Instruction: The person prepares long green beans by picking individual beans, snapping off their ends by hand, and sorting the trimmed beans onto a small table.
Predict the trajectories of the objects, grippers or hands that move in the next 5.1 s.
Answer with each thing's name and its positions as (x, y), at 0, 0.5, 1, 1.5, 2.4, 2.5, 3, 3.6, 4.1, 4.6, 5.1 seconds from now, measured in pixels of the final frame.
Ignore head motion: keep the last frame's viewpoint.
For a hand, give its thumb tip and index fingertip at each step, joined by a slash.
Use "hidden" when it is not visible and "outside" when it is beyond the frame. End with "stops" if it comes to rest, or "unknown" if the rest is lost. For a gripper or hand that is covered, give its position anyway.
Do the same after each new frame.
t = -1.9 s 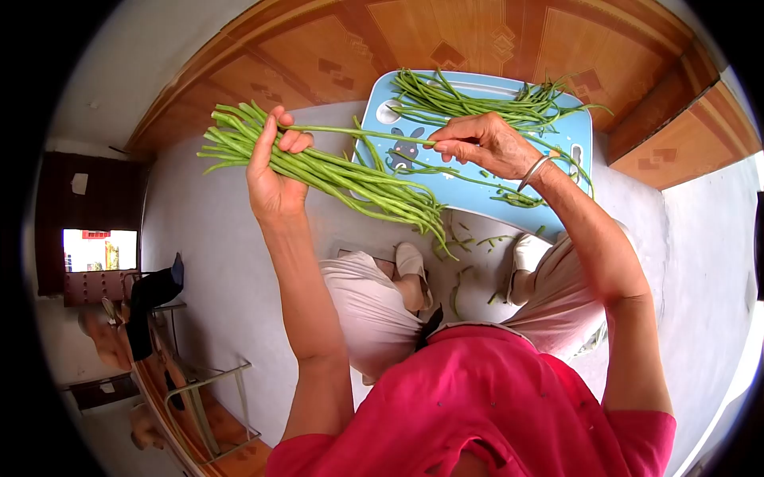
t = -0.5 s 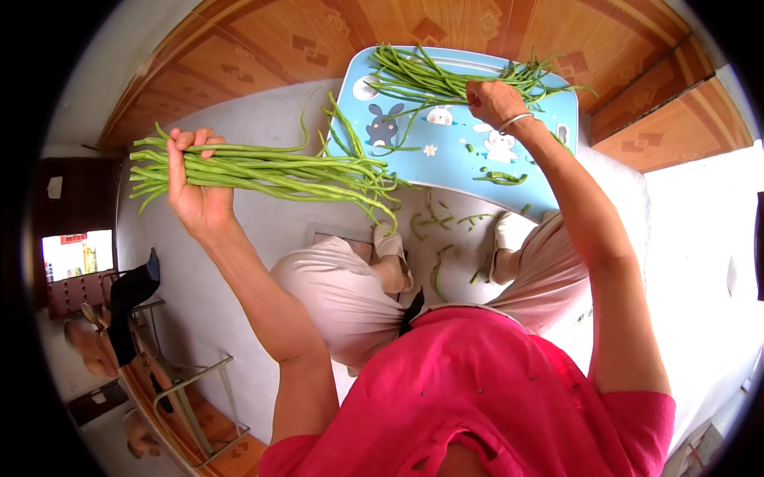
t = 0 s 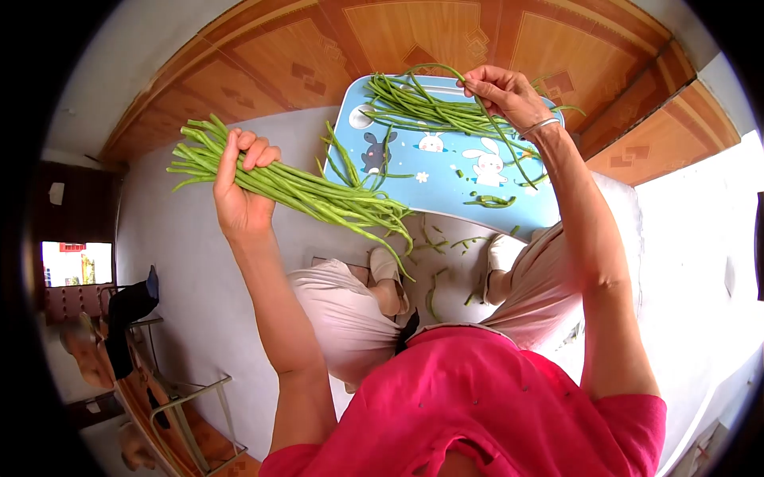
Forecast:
bundle of long green beans: (292, 187) (329, 166) (312, 166) (338, 166) (368, 163) (366, 165) (352, 167) (360, 163) (339, 163) (373, 168) (334, 164)
long green bean: (477, 100) (365, 149) (358, 146) (367, 141) hidden hidden hidden hidden hidden hidden hidden
left hand: (230, 139)/(232, 137) (311, 116)/(324, 106) (303, 120)/(314, 107) (364, 146)/(376, 136) (403, 164)/(403, 161) (402, 162)/(402, 160) (384, 157)/(385, 154) (394, 149)/(396, 148) (363, 146)/(374, 140) (404, 161)/(412, 155) (305, 113)/(318, 108)
right hand: (469, 80)/(465, 87) (422, 174)/(421, 165) (422, 177)/(426, 166) (409, 108)/(406, 90) (442, 147)/(436, 135) (436, 145)/(435, 136) (421, 136)/(427, 131) (412, 104)/(413, 130) (404, 130)/(402, 130) (407, 86)/(410, 98) (357, 201)/(354, 199)

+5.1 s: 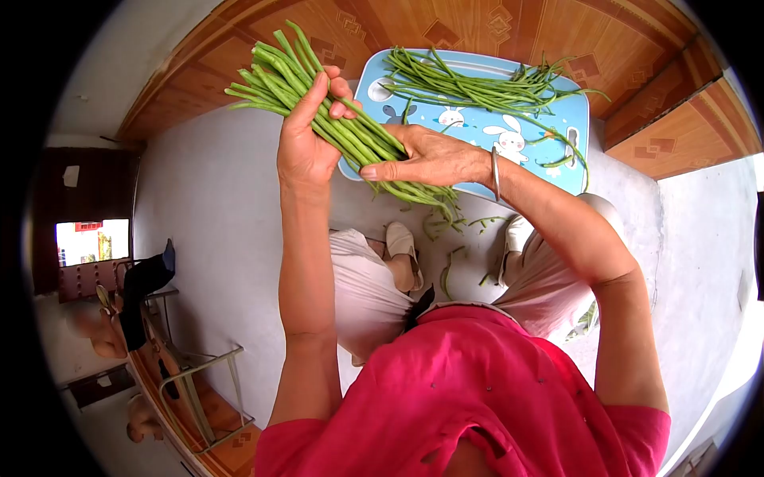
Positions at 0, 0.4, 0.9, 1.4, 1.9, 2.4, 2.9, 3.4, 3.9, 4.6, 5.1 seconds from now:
bundle of long green beans: (346, 129) (323, 149) (303, 161) (285, 218) (303, 202) (324, 175) (315, 167) (310, 160) (295, 154) (270, 162) (285, 152)
long green bean: (552, 131) (552, 131) (552, 131) (574, 139) (585, 123) (541, 50) (324, 186) (360, 221) (279, 309) (237, 179) (260, 171)
left hand: (316, 78)/(330, 73) (193, 100)/(194, 101) (135, 135)/(132, 143) (139, 178)/(144, 189) (177, 160)/(180, 158) (278, 120)/(285, 114) (272, 114)/(275, 107) (264, 115)/(266, 109) (247, 120)/(250, 122) (257, 125)/(269, 102) (246, 119)/(259, 114)
right hand: (369, 166)/(368, 166) (404, 202)/(409, 203) (440, 227)/(441, 210) (563, 138)/(567, 132) (579, 119)/(581, 115) unknown

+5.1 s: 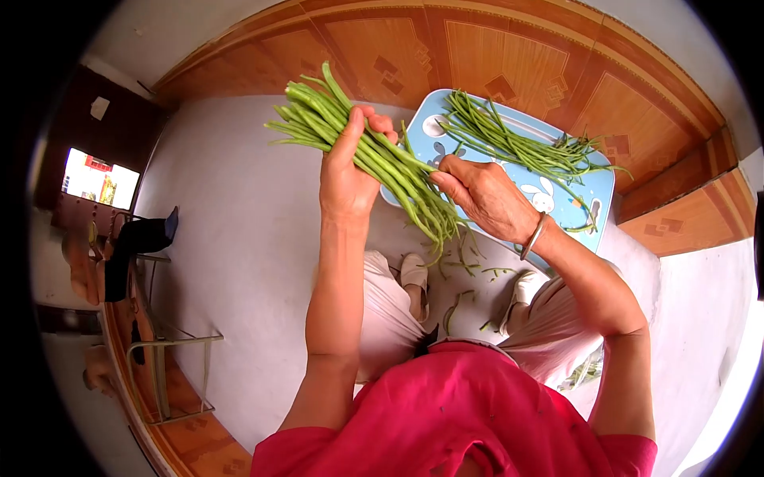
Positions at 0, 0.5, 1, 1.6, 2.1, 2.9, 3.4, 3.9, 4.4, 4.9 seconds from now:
bundle of long green beans: (380, 157) (357, 180) (322, 211) (320, 200) (330, 198) (339, 193) (358, 196) (361, 194) (364, 192) (357, 190)
long green bean: (427, 168) (416, 182) hidden hidden hidden hidden hidden hidden hidden hidden
thin curved green bean: (453, 169) (453, 169) (453, 169) (455, 176) (444, 189) stops
left hand: (352, 112)/(365, 112) (252, 134)/(250, 143) (219, 161)/(218, 170) (234, 152)/(237, 158) (246, 144)/(249, 152) (257, 139)/(261, 146) (277, 129)/(276, 139) unknown
right hand: (437, 179)/(456, 185) (498, 227)/(508, 219) (519, 213)/(517, 205) (460, 195)/(456, 188) (455, 197)/(445, 186) (481, 220)/(475, 211) (504, 250)/(491, 237) (527, 188)/(533, 168) (497, 227)/(490, 201) (491, 242)/(477, 224)

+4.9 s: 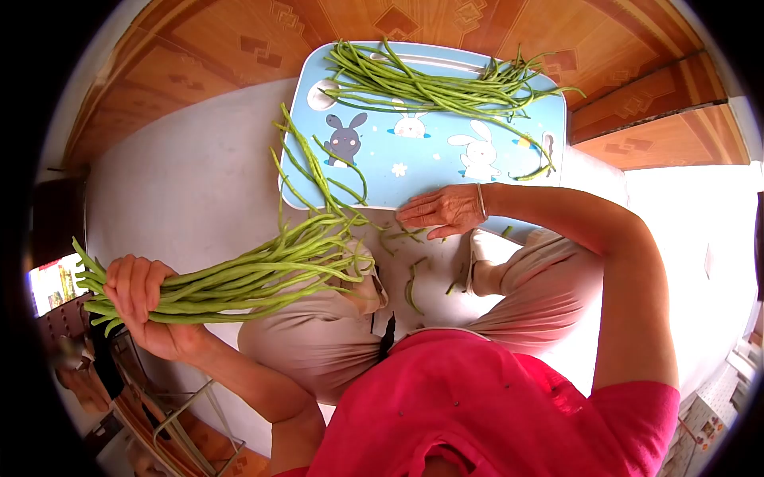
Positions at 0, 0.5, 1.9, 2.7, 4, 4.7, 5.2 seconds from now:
bundle of long green beans: (221, 289) (223, 280) (260, 289) (263, 291) (253, 290) (258, 270) (275, 248)
short green bean piece: (534, 174) (534, 174) (534, 174) (533, 177) (496, 208) stops
small bunch of bean scraps: (479, 199) (479, 199) (467, 199) (451, 199) stops
left hand: (107, 284)/(113, 294) (108, 274)/(114, 286) (111, 288)/(116, 296) (113, 287)/(121, 298) (112, 280)/(119, 293) (121, 248)/(127, 264) (134, 214)/(138, 234)
right hand: (426, 230)/(402, 212) (382, 176)/(362, 149) (480, 210)/(476, 192) (548, 180)/(547, 172) (523, 132)/(534, 131) (493, 106)/(490, 96) (499, 99)/(499, 92)

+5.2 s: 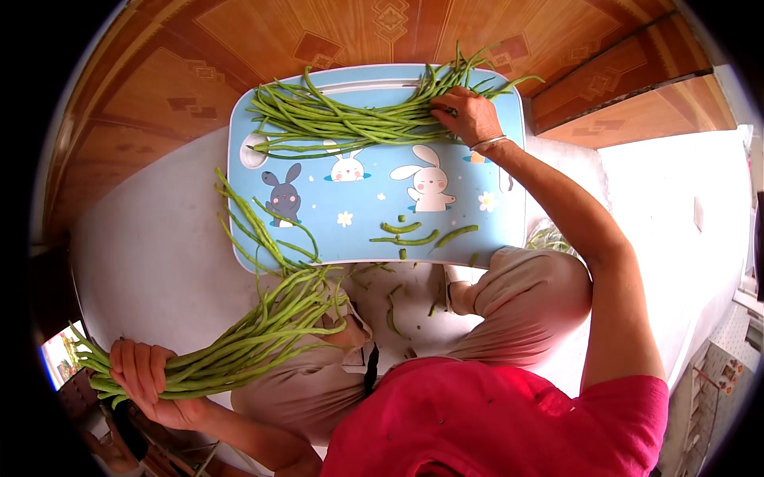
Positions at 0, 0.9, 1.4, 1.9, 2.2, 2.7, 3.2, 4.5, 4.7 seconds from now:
bundle of long green beans: (227, 355) (227, 349) (225, 361) (225, 385) (213, 401) (209, 421) (214, 423) (214, 410) (219, 415)
long green bean: hidden (412, 116) (398, 99) (245, 371) (234, 409) (227, 425) (231, 426) (176, 383) (191, 391)
green bean segment: hidden hidden hidden hidden hidden hidden hidden (369, 217) (348, 330)
left hand: (113, 364)/(122, 377) (109, 353)/(119, 363) (117, 350)/(127, 363) (144, 349)/(153, 306) (125, 380)/(122, 352) (131, 413)/(125, 397) (133, 411)/(130, 403) (129, 409)/(124, 401) (138, 406)/(123, 391)
right hand: (438, 111)/(437, 103) (417, 121)/(416, 113) (405, 107)/(409, 105) (295, 396)/(295, 382) (314, 428)/(314, 422) (336, 425)/(336, 419) (341, 419)/(329, 419) (320, 163)/(309, 161) (281, 262)/(292, 259)

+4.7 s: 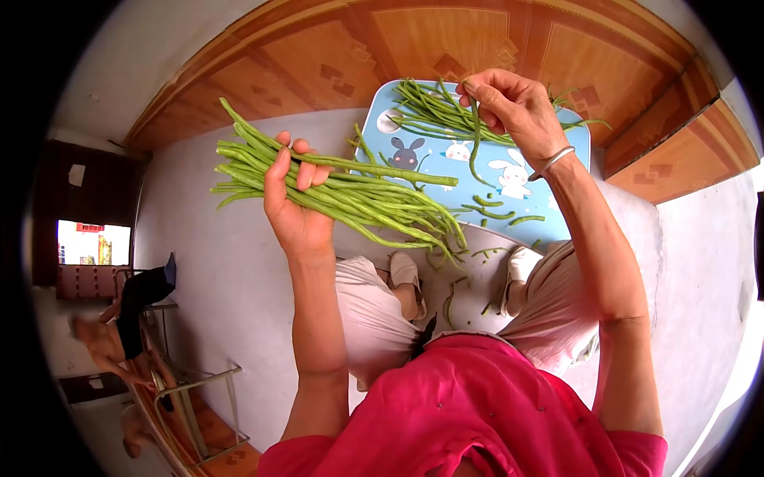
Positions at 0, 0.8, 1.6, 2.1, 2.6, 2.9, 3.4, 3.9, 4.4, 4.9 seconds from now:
bundle of long green beans: (340, 197) (344, 191) (363, 192) (366, 192) (374, 196) (374, 196) (353, 194) (346, 189) (360, 191) (373, 210)
long green bean: (340, 163) (375, 179) (389, 182) (388, 185) (393, 201) (394, 207) (378, 200) hidden hidden hidden
green bean segment: (475, 143) (404, 115) (413, 182) (400, 186) (405, 214) (406, 221) (392, 210) (391, 190) hidden hidden
left hand: (282, 154)/(282, 137) (330, 151)/(341, 132) (376, 163)/(384, 152) (388, 174)/(390, 156) (398, 186)/(402, 176) (401, 185)/(401, 174) (377, 181)/(380, 162) (358, 158)/(368, 145) (363, 151)/(372, 146) (309, 143)/(317, 138)
right hand: (471, 86)/(466, 99) (482, 84)/(460, 76) (408, 126)/(407, 137) (398, 133)/(391, 133) (423, 172)/(401, 161) (426, 172)/(427, 159) (446, 139)/(446, 135) (401, 188)/(401, 203) (382, 177)/(386, 165) (394, 204)/(414, 229)

